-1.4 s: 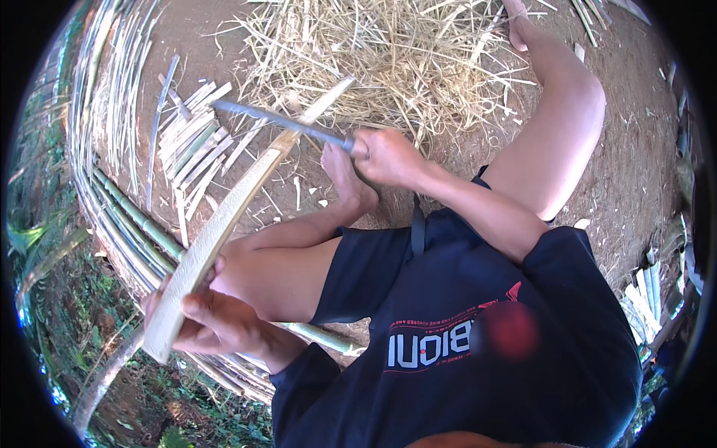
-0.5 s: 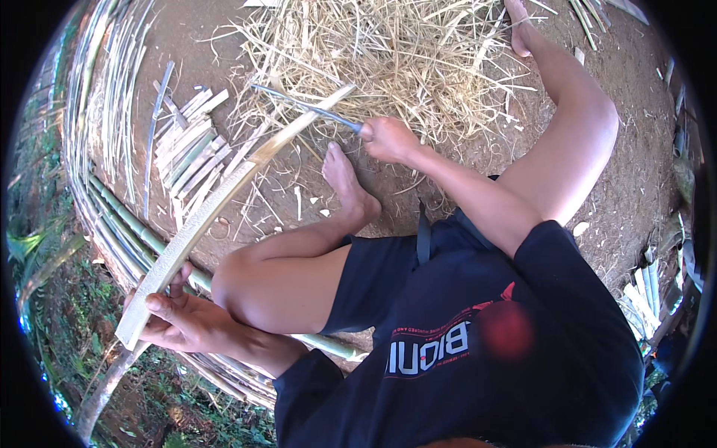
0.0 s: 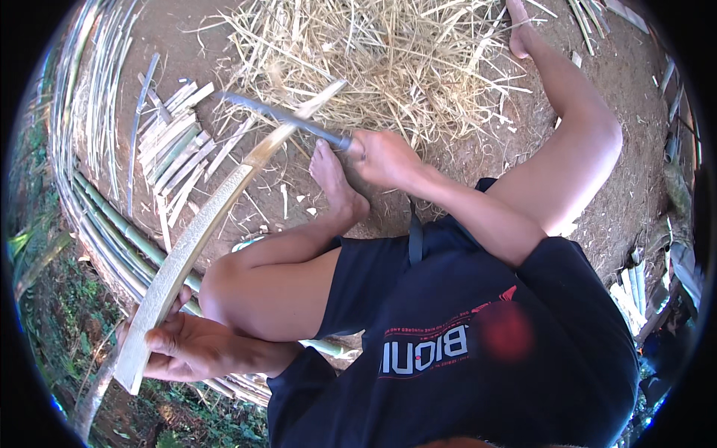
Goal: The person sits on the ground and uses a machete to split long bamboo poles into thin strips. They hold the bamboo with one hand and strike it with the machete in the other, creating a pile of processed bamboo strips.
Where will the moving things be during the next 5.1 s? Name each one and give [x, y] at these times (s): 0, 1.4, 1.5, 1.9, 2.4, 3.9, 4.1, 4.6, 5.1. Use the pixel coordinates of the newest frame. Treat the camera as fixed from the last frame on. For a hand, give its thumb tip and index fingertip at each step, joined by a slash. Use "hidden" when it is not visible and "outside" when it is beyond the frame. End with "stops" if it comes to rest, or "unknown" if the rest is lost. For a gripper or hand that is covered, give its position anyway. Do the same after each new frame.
machete with red handle: [303, 124] [383, 96] [374, 104] [347, 103] [327, 122] [354, 98] [369, 92] [323, 114] [337, 111]
long flat bamboo strip: [215, 207] [214, 181] [214, 187] [215, 180] [216, 180] [214, 176] [211, 176] [212, 193] [215, 181]
left hand: [141, 337]/[134, 323] [124, 305]/[124, 297] [125, 309]/[126, 299] [123, 301]/[125, 297] [119, 299]/[122, 293] [128, 298]/[116, 282] [126, 305]/[117, 287] [128, 301]/[127, 293] [122, 306]/[122, 299]
right hand: [362, 149]/[360, 148] [399, 130]/[403, 131] [389, 137]/[394, 135] [386, 138]/[386, 137] [385, 146]/[382, 143] [388, 130]/[389, 130] [391, 131]/[390, 127] [380, 145]/[379, 144] [383, 143]/[381, 141]

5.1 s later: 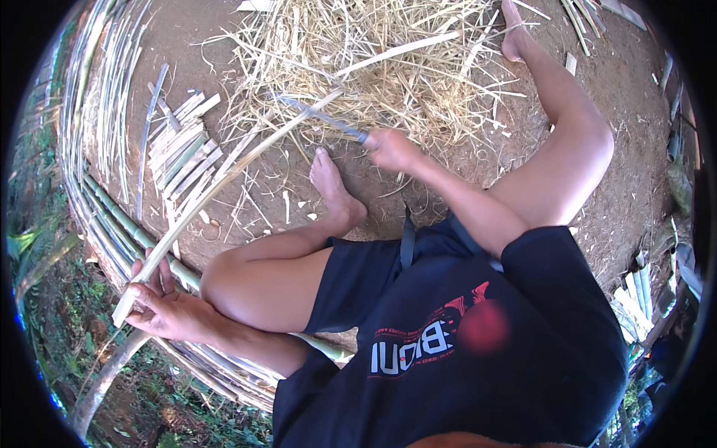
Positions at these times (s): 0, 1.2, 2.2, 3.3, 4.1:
machete with red handle: [334, 122] [368, 101] [269, 161] [309, 118] [335, 107]
long flat bamboo strip: [218, 186] [213, 189] [208, 202] [207, 191] [210, 187]
left hand: [131, 291]/[131, 287] [130, 284]/[133, 283] [145, 293]/[141, 286] [137, 286]/[134, 286] [137, 286]/[138, 287]
right hand: [378, 151]/[376, 150] [393, 136]/[393, 136] [331, 185]/[326, 179] [348, 151]/[350, 151] [366, 135]/[369, 139]

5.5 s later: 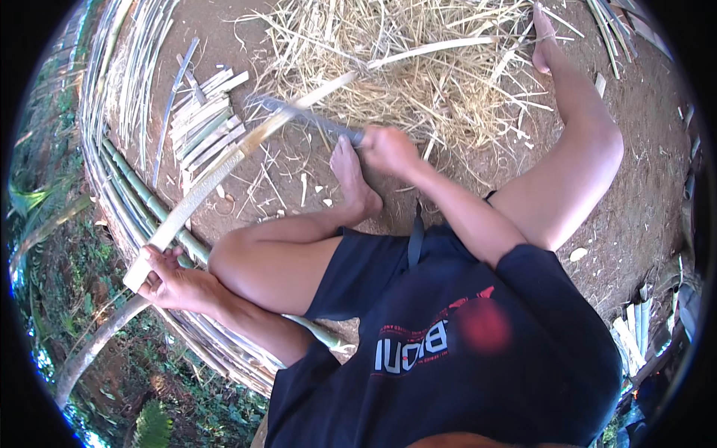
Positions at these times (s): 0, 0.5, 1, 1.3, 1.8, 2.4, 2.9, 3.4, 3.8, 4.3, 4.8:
machete with red handle: [319, 121] [361, 95] [372, 102] [301, 137] [324, 120] [380, 91] [396, 104] [396, 104] [396, 104] [402, 93] [389, 106]
long flat bamboo strip: [230, 162] [229, 163] [232, 158] [227, 166] [231, 159] [202, 225] [196, 216] [350, 121] [352, 141] [156, 153] [176, 135]
left hand: [146, 251]/[144, 258] [146, 248]/[145, 254] [145, 248]/[144, 256] [145, 250]/[144, 260] [140, 248]/[141, 255] [101, 314]/[95, 304] [76, 219]/[70, 210] [285, 190]/[285, 151] [397, 246]/[416, 228] [31, 258]/[34, 207] [39, 224]/[44, 191]
right hand: [376, 145]/[373, 144] [395, 126]/[392, 125] [401, 132]/[400, 129] [363, 162]/[359, 155] [378, 146]/[378, 145] [368, 135]/[372, 100] [371, 202]/[384, 214] [391, 181]/[397, 189] [379, 164]/[376, 176] [428, 127]/[441, 113] [411, 144]/[417, 134]

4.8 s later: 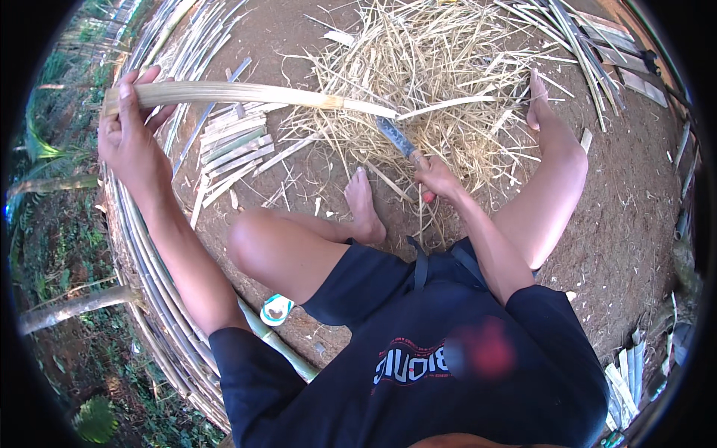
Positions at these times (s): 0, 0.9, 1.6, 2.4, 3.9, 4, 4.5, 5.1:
machete with red handle: [403, 146] [385, 137] [331, 163] [343, 152] [371, 153] [315, 149] [292, 161] [387, 143]
long flat bamboo strip: [263, 93] [276, 134] [297, 175] [297, 164] [264, 128] [268, 129] [274, 137] [281, 125]
left hand: [125, 87]/[136, 75] [131, 124]/[166, 107] [161, 246]/[205, 229] [150, 224]/[193, 220] [123, 148]/[154, 135] [124, 148]/[157, 138] [131, 174]/[168, 149] [127, 151]/[161, 136]
right hand: [419, 177]/[424, 171] [400, 205]/[406, 185] [376, 195]/[379, 193] [383, 186]/[382, 182] [383, 189]/[385, 181] [356, 192]/[357, 177] [365, 183]/[363, 178] [407, 169]/[406, 169]

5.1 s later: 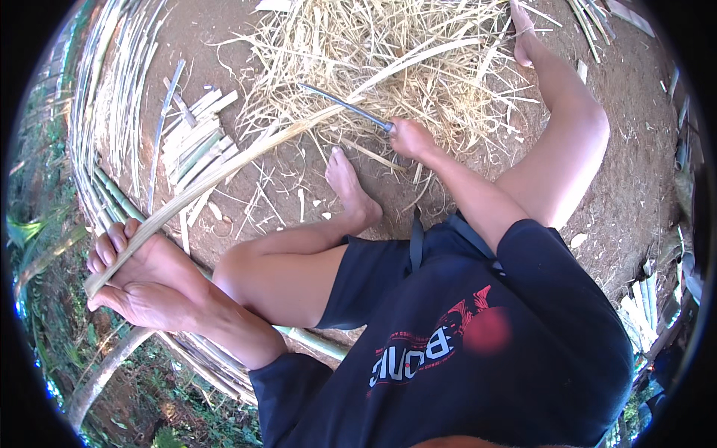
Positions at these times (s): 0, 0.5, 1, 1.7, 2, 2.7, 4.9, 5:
machete with red handle: [358, 111] [384, 112] [386, 113] [305, 136] [376, 109] [242, 166] [359, 121] [373, 116]
long flat bamboo strip: [218, 174] [216, 157] [207, 161] [216, 162] [207, 162] [191, 182] [220, 155] [220, 150]
left hand: [84, 313]/[101, 273] [75, 283]/[95, 244] [80, 262]/[95, 226] [93, 247]/[109, 227] [92, 244]/[105, 228] [102, 250]/[98, 239] [96, 250]/[97, 239] [95, 248]/[96, 235]
right hand: [389, 138]/[387, 136] [406, 140]/[405, 138] [403, 145]/[407, 146] [367, 155]/[365, 152] [400, 138]/[403, 141] [313, 202]/[319, 193] [397, 150]/[398, 154] [399, 148]/[400, 153]

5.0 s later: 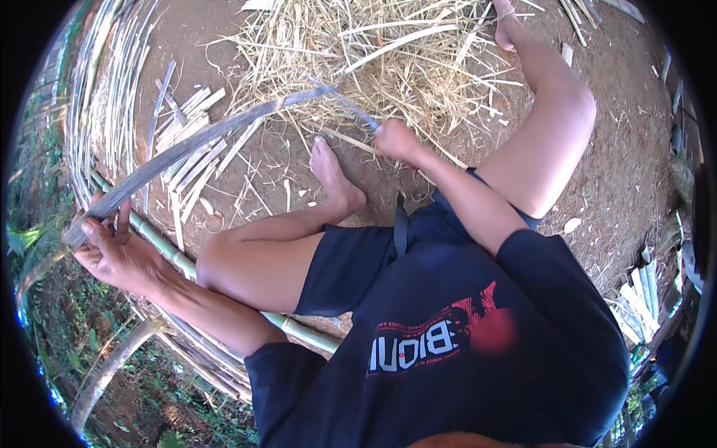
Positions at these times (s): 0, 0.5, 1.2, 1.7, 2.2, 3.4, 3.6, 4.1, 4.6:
machete with red handle: [353, 106] [265, 149] [293, 114] [280, 131] [363, 105] [249, 178] [295, 127] [233, 202] [254, 200]
long flat bamboo strip: [199, 139] [205, 160] [220, 143] [220, 147] [208, 144] [222, 182] [221, 175] [226, 184] [230, 189]
left hand: [86, 226]/[88, 217] [90, 275]/[95, 253] [87, 269]/[94, 248] [87, 267]/[94, 250] [81, 267]/[89, 235] [93, 325]/[136, 302] [92, 312]/[135, 290] [109, 337]/[151, 307] [115, 342]/[158, 307]
right hand: [379, 137]/[382, 141] [334, 170]/[332, 168] [335, 140]/[334, 135] [334, 152]/[333, 149] [388, 130]/[388, 129] [332, 182]/[326, 178] [347, 160]/[344, 155] [322, 209]/[317, 196] [334, 215]/[335, 206]

